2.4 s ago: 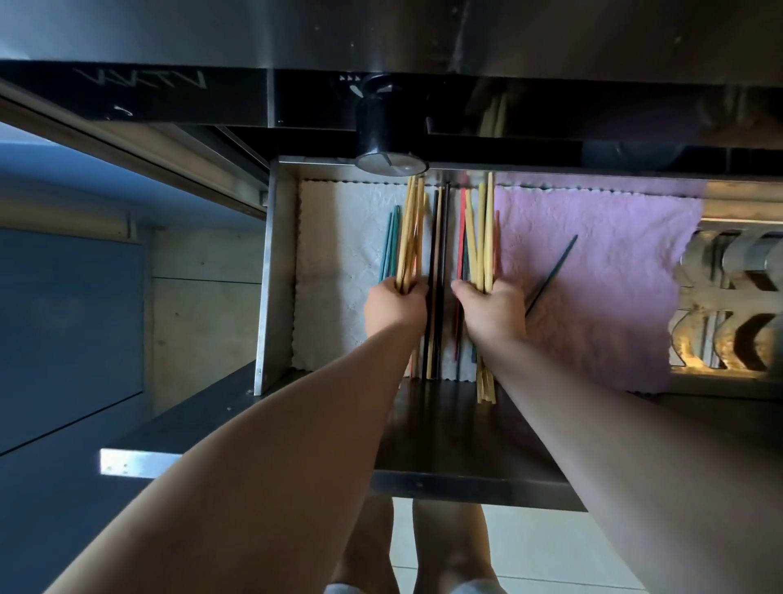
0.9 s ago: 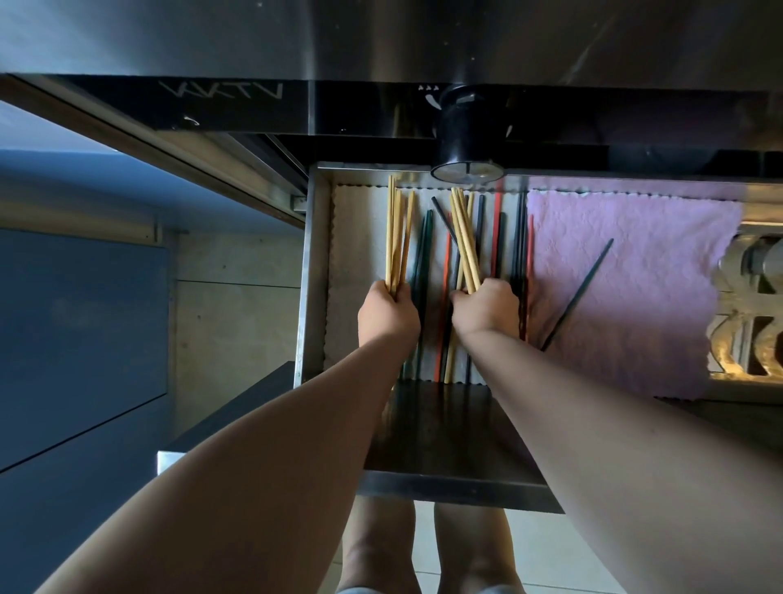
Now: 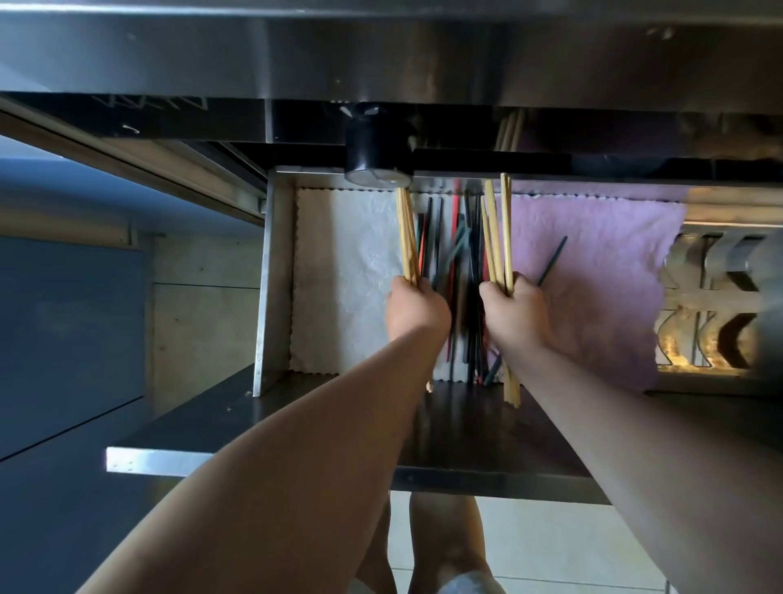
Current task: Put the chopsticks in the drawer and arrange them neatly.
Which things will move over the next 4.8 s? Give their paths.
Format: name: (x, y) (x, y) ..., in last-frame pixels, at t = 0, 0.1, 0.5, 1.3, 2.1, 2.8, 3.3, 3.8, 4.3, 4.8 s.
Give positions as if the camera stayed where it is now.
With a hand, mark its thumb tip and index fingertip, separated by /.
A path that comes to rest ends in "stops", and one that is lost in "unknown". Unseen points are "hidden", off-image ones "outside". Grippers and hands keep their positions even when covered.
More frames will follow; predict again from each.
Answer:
bundle of wooden chopsticks: (414, 287) (429, 277) (409, 279) (339, 300) (320, 280) (315, 279) stops
bundle of wooden chopsticks: (503, 288) (512, 289) (526, 291) (431, 297) (352, 277) stops
left hand: (417, 278)/(417, 289) (432, 277)/(427, 285) (416, 282)/(413, 290) (344, 300)/(355, 300) (328, 316)/(299, 286) (326, 336)/(319, 274) (321, 340)/(309, 283) (326, 352)/(327, 289) (324, 347)/(336, 284) (335, 348)/(318, 286)
right hand: (490, 290)/(495, 305) (496, 289)/(501, 304) (509, 292)/(520, 307) (402, 284)/(401, 301) (363, 284)/(369, 267) (365, 282)/(367, 258) (371, 293)/(372, 265) (359, 302)/(358, 273) (363, 296)/(357, 281) (364, 295)/(361, 268)

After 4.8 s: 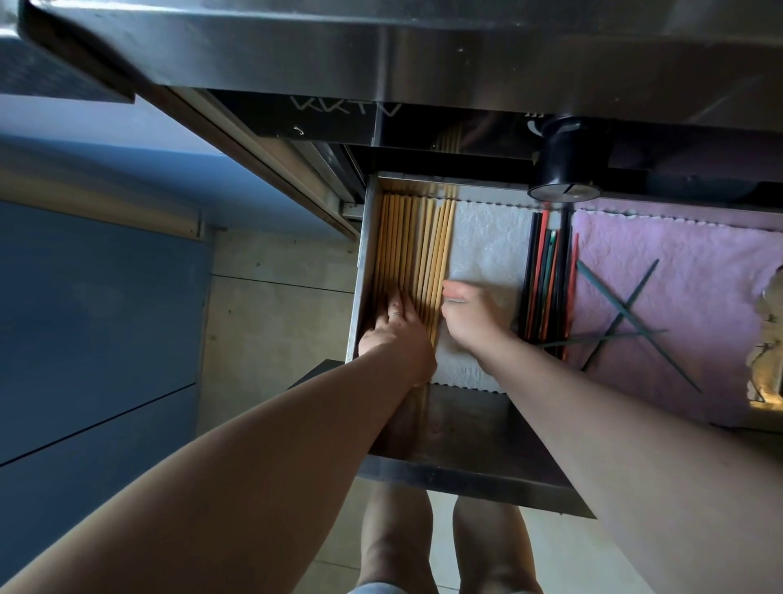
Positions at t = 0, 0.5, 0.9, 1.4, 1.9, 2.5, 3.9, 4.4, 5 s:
bunch of black chopsticks: (530, 283) (530, 283) (530, 283) (530, 283) (530, 283) (530, 283) (514, 301) (501, 296) (477, 304)
bunch of black chopsticks: hidden hidden hidden hidden (561, 306) (561, 306) (562, 302) (591, 297) (559, 302)
teal chopstick: (636, 323) (636, 323) (636, 323) (636, 323) (653, 318) (657, 279) stops
teal chopstick: (590, 338) (590, 338) (590, 338) (590, 338) (583, 351) (526, 302) (555, 300) stops
left hand: (414, 353)/(400, 290) (406, 347)/(418, 282) (407, 348)/(426, 283) (446, 340)/(466, 290) (521, 351)/(523, 345) (515, 330)/(509, 326) (510, 321)/(512, 329) (500, 306)/(501, 307) (478, 308)/(478, 305)
right hand: (449, 303)/(444, 276) (454, 301)/(446, 275) (452, 310)/(439, 278) (538, 313)/(521, 299) (620, 341)/(607, 326) (559, 314)/(560, 303) (562, 291)/(568, 286) (582, 289)/(578, 299) (547, 291)/(555, 287)

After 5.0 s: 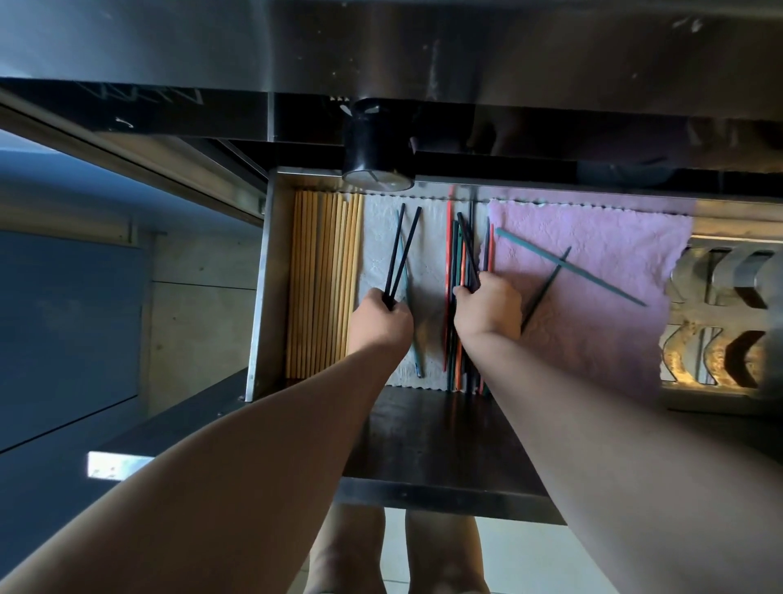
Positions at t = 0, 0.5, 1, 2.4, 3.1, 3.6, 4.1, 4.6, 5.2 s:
bunch of black chopsticks: (389, 300) (392, 298) (417, 304) (368, 292) stops
bunch of black chopsticks: (477, 294) (506, 294) (524, 306) (396, 293) (374, 292) stops
left hand: (393, 303)/(395, 300) (394, 297)/(397, 295) (423, 299)/(433, 291) (354, 319)/(353, 300) (345, 334)/(374, 272) (334, 342)/(374, 278) (332, 336)/(365, 280) (334, 345)/(371, 285) (460, 319)/(459, 314)
right hand: (464, 283)/(474, 279) (487, 278)/(485, 291) (515, 275)/(508, 276) (394, 292)/(403, 272) (389, 297)/(382, 280) (397, 306)/(391, 290) (393, 317)/(379, 298) (392, 316)/(379, 298) (514, 317)/(507, 301)

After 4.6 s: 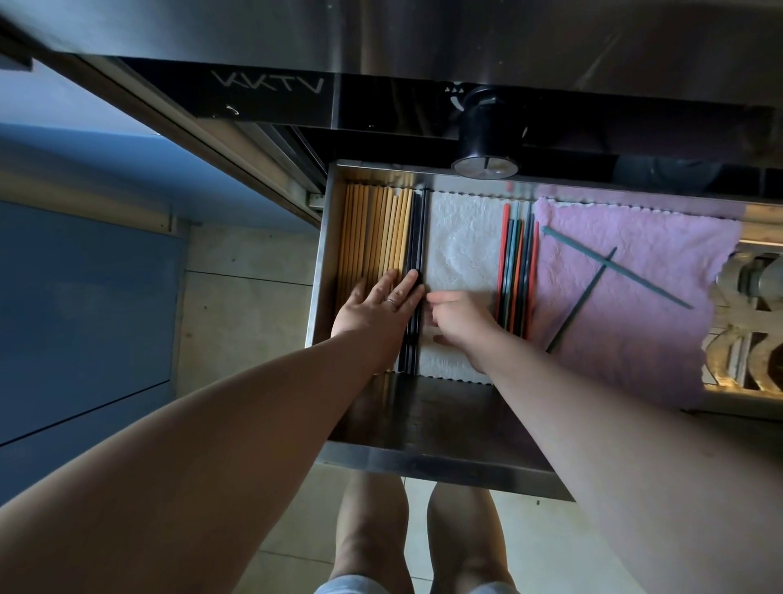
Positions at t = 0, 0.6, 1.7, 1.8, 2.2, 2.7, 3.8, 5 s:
teal chopstick: (575, 309) (575, 309) (575, 309) (575, 309) (575, 309) (575, 309) (631, 335) (627, 316)
teal chopstick: (617, 267) (617, 267) (617, 267) (617, 267) (617, 267) (617, 267) (617, 267) (615, 304)
bunch of dark green chopsticks: (509, 294) (509, 294) (513, 300) (510, 297) (487, 288) (500, 290) (499, 290) (518, 301)
red chopstick: (530, 299) (530, 299) (531, 303) (531, 303) (535, 301) (607, 293) (623, 320) (612, 301)
left hand: (380, 335)/(419, 277) (506, 313)/(504, 309) (499, 304)/(499, 307) (496, 303)/(497, 306) (481, 291)/(482, 289) (506, 303)/(505, 306) (498, 291)/(500, 295) (532, 306)/(531, 312)
right hand: (438, 309)/(423, 291) (559, 314)/(550, 298) (533, 303)/(528, 300) (531, 302)/(531, 302) (533, 294)/(531, 302) (595, 279)/(596, 278) (609, 286)/(605, 295) (587, 285)/(599, 286)

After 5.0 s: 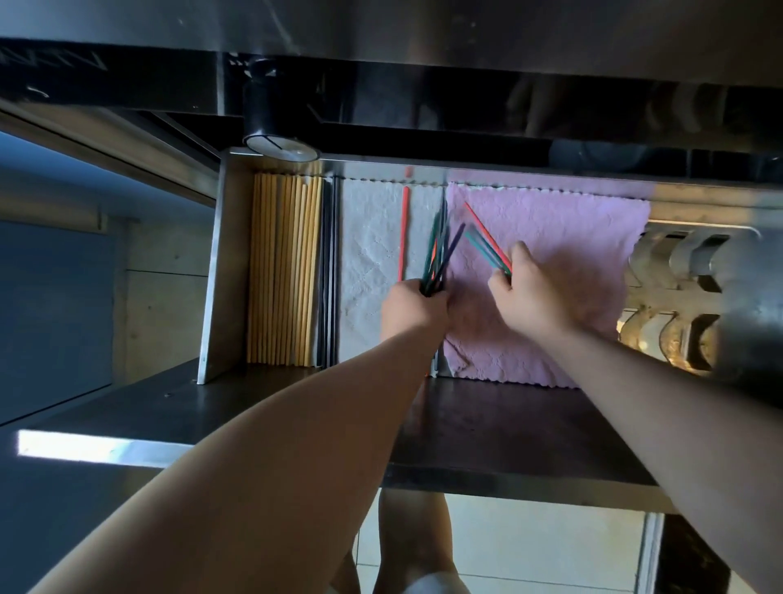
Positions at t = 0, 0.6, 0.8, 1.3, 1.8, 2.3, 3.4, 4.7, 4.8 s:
teal chopstick: (526, 300) (511, 311) (510, 310) (479, 317) (471, 309) (504, 302) (396, 290) (372, 283) (372, 284)
teal chopstick: (524, 289) (511, 317) (510, 316) (479, 316) (472, 310) (506, 305) (408, 299) (403, 282) (394, 283)
bunch of dark green chopsticks: (427, 289) (431, 279) (426, 276) (388, 276) (365, 282) (392, 279) (349, 285) stops
red chopstick: (519, 285) (512, 303) (510, 304) (478, 308) (473, 304) (501, 293) (410, 279) (425, 280) (425, 280)
left hand: (445, 294)/(443, 300) (435, 288)/(436, 283) (437, 283)/(433, 287) (398, 277)/(402, 283) (373, 279)/(377, 290) (396, 274)/(406, 277) (345, 295)/(339, 271) (356, 296)/(378, 266) (351, 298)/(371, 265)
right hand: (497, 270)/(507, 271) (484, 284)/(481, 289) (485, 288)/(484, 292) (442, 295)/(447, 295) (444, 293)/(453, 295) (480, 278)/(482, 293) (382, 272)/(387, 285) (397, 267)/(403, 265) (396, 266)/(400, 263)

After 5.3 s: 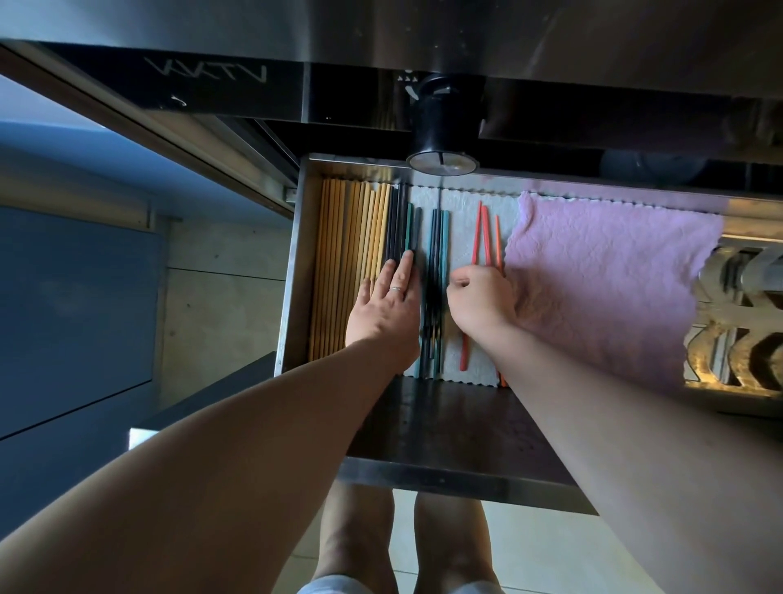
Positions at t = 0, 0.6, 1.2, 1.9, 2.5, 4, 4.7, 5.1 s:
red chopstick: (471, 287) (471, 287) (471, 287) (476, 287) (446, 294) (438, 294) (439, 295) (448, 306)
red chopstick: (493, 289) (493, 289) (493, 289) (493, 289) (493, 289) (444, 295) stops
orange chopstick: (502, 300) (502, 300) (502, 300) (509, 302) (473, 301) (459, 296) (451, 298) (451, 298)
left hand: (397, 319)/(412, 256) (399, 322)/(420, 263) (414, 330)/(451, 280) (460, 313)/(458, 316) (429, 319)/(431, 320) (404, 323)/(448, 271) (401, 329)/(439, 274) (461, 350)/(449, 330)
right hand: (465, 287)/(456, 290) (460, 297)/(449, 292) (506, 300)/(497, 302) (507, 311)/(502, 306) (478, 308)/(469, 308) (475, 295)/(457, 294) (471, 303)/(461, 299) (519, 339)/(499, 331)

